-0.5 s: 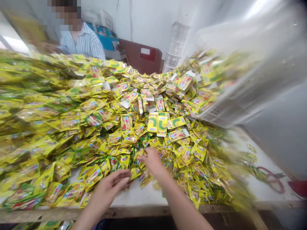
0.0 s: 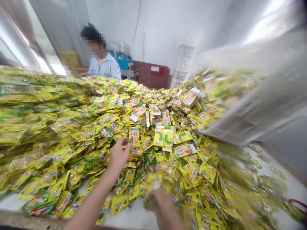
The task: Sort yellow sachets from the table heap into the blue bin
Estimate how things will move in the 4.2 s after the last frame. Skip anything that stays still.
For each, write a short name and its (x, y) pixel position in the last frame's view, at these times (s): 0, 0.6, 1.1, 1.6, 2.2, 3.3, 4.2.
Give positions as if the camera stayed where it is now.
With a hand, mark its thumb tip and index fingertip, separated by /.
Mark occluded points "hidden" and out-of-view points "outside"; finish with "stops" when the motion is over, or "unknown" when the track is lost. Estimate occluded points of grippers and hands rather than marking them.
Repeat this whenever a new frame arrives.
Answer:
small yellow-green carton: (134, 134) (132, 134) (156, 199) (161, 202) (155, 213) (150, 212) (147, 219)
bunch of yellow-green sachets: (150, 200) (159, 197) (181, 200) (169, 195) (159, 199) hidden hidden
left hand: (131, 145)/(132, 139) (131, 144)/(133, 138) (160, 207)/(155, 207) (163, 201)/(162, 199) (162, 208)/(160, 200) (154, 211)/(156, 197) (147, 208)/(149, 202)
right hand: (154, 206)/(149, 198) (163, 205)/(161, 197) (180, 182)/(179, 177) (173, 195)/(170, 189) (162, 197)/(159, 194) (150, 210)/(152, 207) (156, 210)/(153, 209)

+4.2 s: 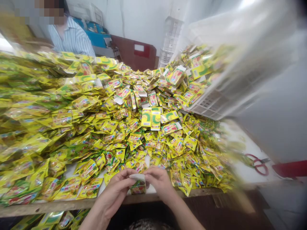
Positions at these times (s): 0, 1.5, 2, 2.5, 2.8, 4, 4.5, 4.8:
small yellow-green carton: (138, 185) (142, 183) (133, 175) (100, 199) (125, 201) hidden hidden hidden
bunch of yellow-green sachets: hidden hidden hidden hidden hidden (142, 181) (160, 177) (157, 178)
left hand: (137, 178)/(138, 173) (143, 176)/(142, 170) (131, 177)/(124, 163) (103, 187)/(95, 173) (129, 192)/(122, 175) (123, 186)/(123, 184) (143, 166)/(141, 164) (146, 165)/(140, 168)
right hand: (145, 177)/(142, 177) (142, 178)/(139, 172) (205, 167)/(204, 165) (181, 166)/(178, 166) (142, 186)/(140, 182) (152, 182)/(150, 178) (164, 181)/(161, 171) (156, 183)/(158, 174)

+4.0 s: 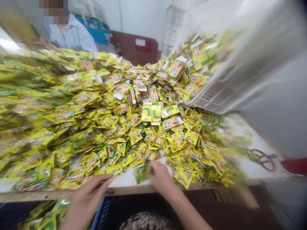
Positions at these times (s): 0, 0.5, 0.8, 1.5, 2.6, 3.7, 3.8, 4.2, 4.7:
small yellow-green carton: (147, 112) (147, 112) (147, 112) (147, 112) (148, 108) (146, 173) (145, 174) (145, 175) (142, 172)
bunch of yellow-green sachets: (141, 173) (158, 170) (156, 170) (155, 166) (161, 162) (147, 164) (145, 166) hidden hidden
left hand: (121, 177)/(122, 175) (142, 159)/(141, 157) (145, 158)/(139, 161) (151, 163)/(151, 162) (154, 114)/(147, 103) (148, 172)/(150, 166) (148, 172)/(149, 166) (141, 169)/(148, 164) (142, 172)/(143, 161)
right hand: (151, 174)/(149, 170) (162, 173)/(160, 164) (155, 175)/(157, 167) (158, 164)/(157, 157) (160, 160)/(159, 158) (152, 162)/(149, 162) (148, 165)/(147, 167) (153, 167)/(152, 167) (146, 167)/(145, 164)

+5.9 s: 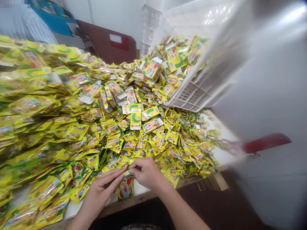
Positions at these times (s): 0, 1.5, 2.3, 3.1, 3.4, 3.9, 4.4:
small yellow-green carton: (153, 125) (153, 125) (153, 125) (155, 124) (145, 150) (137, 172) (134, 185)
bunch of yellow-green sachets: hidden (133, 175) (124, 179) (152, 170) (163, 144) (140, 161) hidden
left hand: (124, 179)/(127, 171) (90, 226)/(93, 225) (120, 181)/(120, 179) (161, 128)/(156, 120) (149, 154)/(144, 141) (143, 169)/(139, 164) (128, 175)/(134, 171)
right hand: (131, 171)/(130, 173) (137, 173)/(135, 165) (124, 176)/(125, 171) (151, 169)/(152, 170) (163, 142)/(161, 143) (144, 161)/(140, 156) (140, 169)/(140, 172)

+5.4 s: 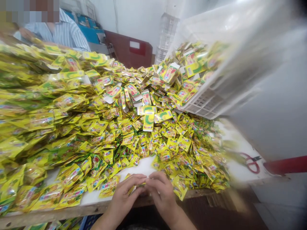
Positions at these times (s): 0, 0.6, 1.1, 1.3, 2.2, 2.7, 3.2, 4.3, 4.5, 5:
small yellow-green carton: (148, 122) (148, 122) (148, 122) (148, 122) (148, 122) (148, 122) (149, 119) (148, 181) (146, 184) (144, 186)
bunch of yellow-green sachets: hidden (150, 155) (142, 170) (154, 167) (143, 173) (151, 164) (154, 171) (152, 172) (148, 173) hidden
right hand: (150, 185)/(145, 181) (151, 162)/(155, 146) (150, 171)/(142, 161) (164, 164)/(159, 157) (144, 173)/(148, 167) (150, 167)/(151, 162) (152, 180)/(151, 174) (157, 177)/(155, 177) (152, 173)/(152, 170) (156, 176)/(155, 172)

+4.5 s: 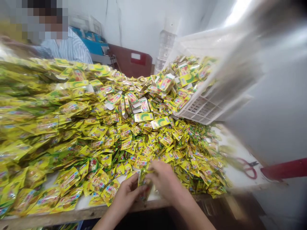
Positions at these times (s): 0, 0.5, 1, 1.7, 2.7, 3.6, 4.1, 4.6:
small yellow-green carton: (142, 187) (141, 189) (140, 188) (146, 185) (147, 188) (144, 189) (95, 219) hidden
left hand: (148, 185)/(146, 184) (138, 179)/(143, 172) (137, 183)/(143, 180) (144, 175)/(145, 170) (144, 187)/(148, 178) (142, 190)/(147, 183) (99, 208)/(104, 198) (101, 205)/(103, 207)
right hand: (148, 176)/(148, 173) (152, 178)/(151, 175) (145, 189)/(147, 187) (150, 172)/(149, 171) (150, 184)/(149, 181) (150, 187)/(147, 184) (121, 151)/(123, 138) (149, 163)/(149, 146)

